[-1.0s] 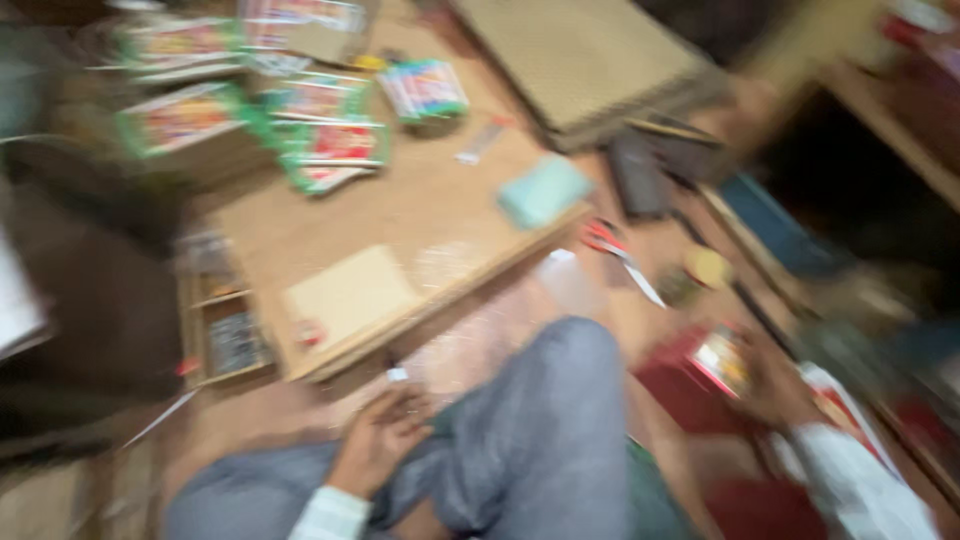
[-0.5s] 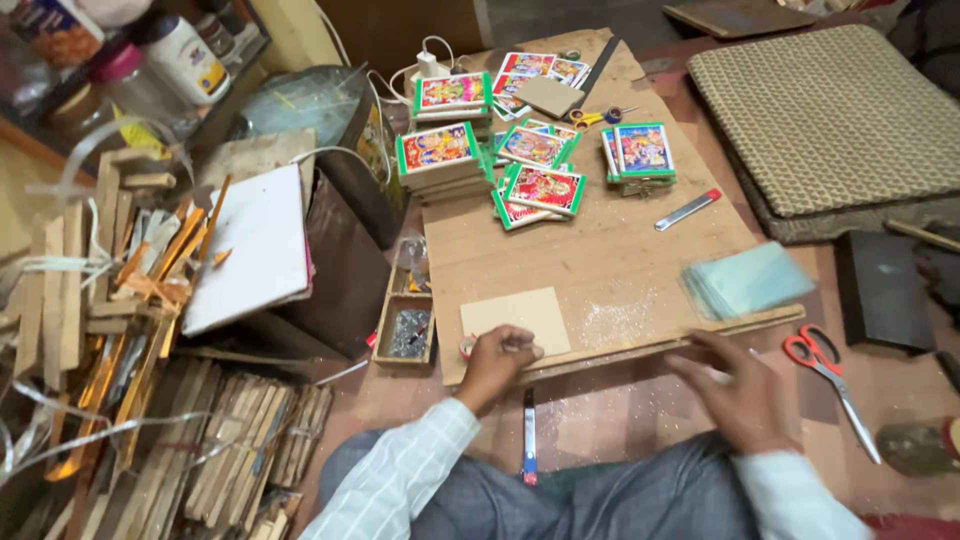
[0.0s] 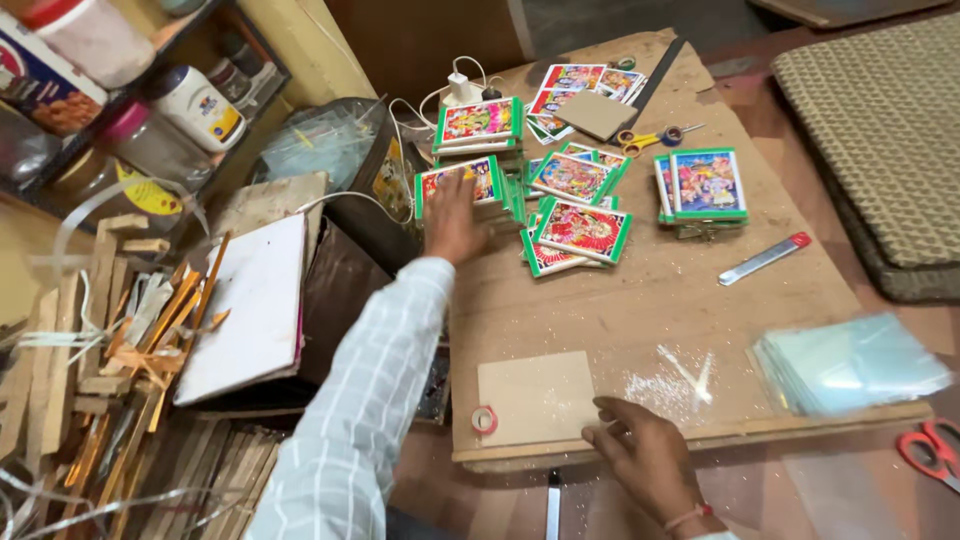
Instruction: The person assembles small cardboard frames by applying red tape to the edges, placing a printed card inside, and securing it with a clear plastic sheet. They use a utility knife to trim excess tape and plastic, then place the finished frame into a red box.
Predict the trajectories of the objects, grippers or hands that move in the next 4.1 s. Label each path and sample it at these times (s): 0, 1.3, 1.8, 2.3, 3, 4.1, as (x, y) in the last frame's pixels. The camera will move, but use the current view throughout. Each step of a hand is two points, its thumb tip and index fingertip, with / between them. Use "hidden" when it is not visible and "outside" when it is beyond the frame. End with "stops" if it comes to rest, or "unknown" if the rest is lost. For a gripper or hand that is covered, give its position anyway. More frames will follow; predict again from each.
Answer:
green-edged orange deity picture frame: (461, 186) (646, 316) (692, 340) (580, 414) (558, 408) (511, 444)
small red tape roll: (485, 422) (485, 422) (486, 415) (474, 384) (456, 343) (456, 343)
clear plastic sleeve: hidden hidden hidden hidden (855, 358) (686, 436)
left hand: (489, 231)/(473, 175) (587, 366)/(560, 327) (497, 427)/(488, 405) (479, 373)/(481, 372) (580, 469)/(545, 395) (653, 404)/(625, 347)
right hand: (587, 429)/(601, 399) (698, 356)/(688, 333) (729, 376)/(730, 377) (593, 468)/(580, 459) (846, 361)/(886, 388) (760, 450)/(762, 427)

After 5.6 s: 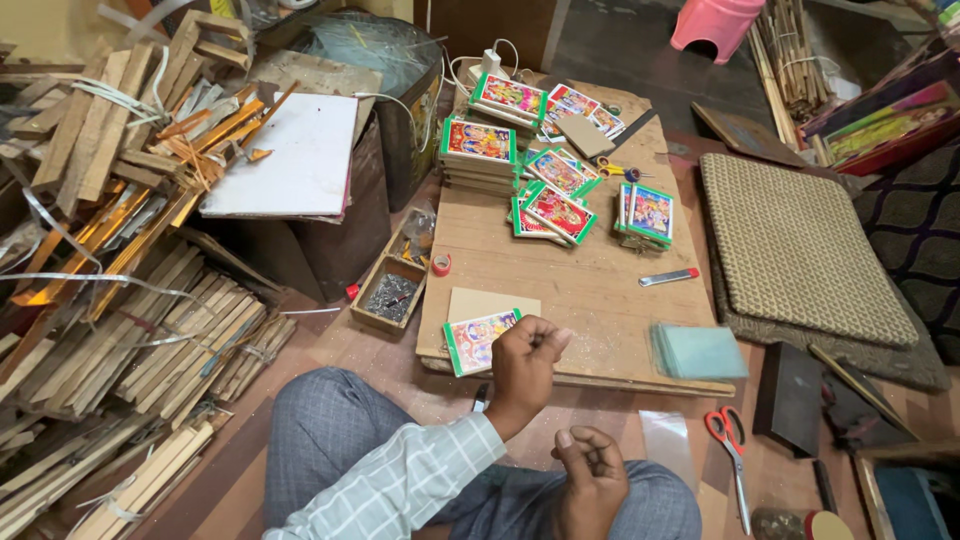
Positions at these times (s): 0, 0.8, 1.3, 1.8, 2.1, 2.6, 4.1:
clear plastic sleeve: (552, 413) (552, 425) (525, 443) (517, 456) (525, 460) (528, 466) (520, 470)
left hand: (564, 333)/(556, 341) (556, 390)/(565, 358) (548, 399)/(558, 388) (542, 403)/(549, 401) (540, 412)/(546, 409) (533, 419)/(538, 411) (531, 424)/(536, 421)
right hand: (564, 438)/(575, 432) (595, 416)/(618, 372) (571, 417)/(573, 413) (577, 407)/(565, 426) (563, 424)/(561, 417) (562, 434)/(560, 419) (561, 434)/(556, 431)

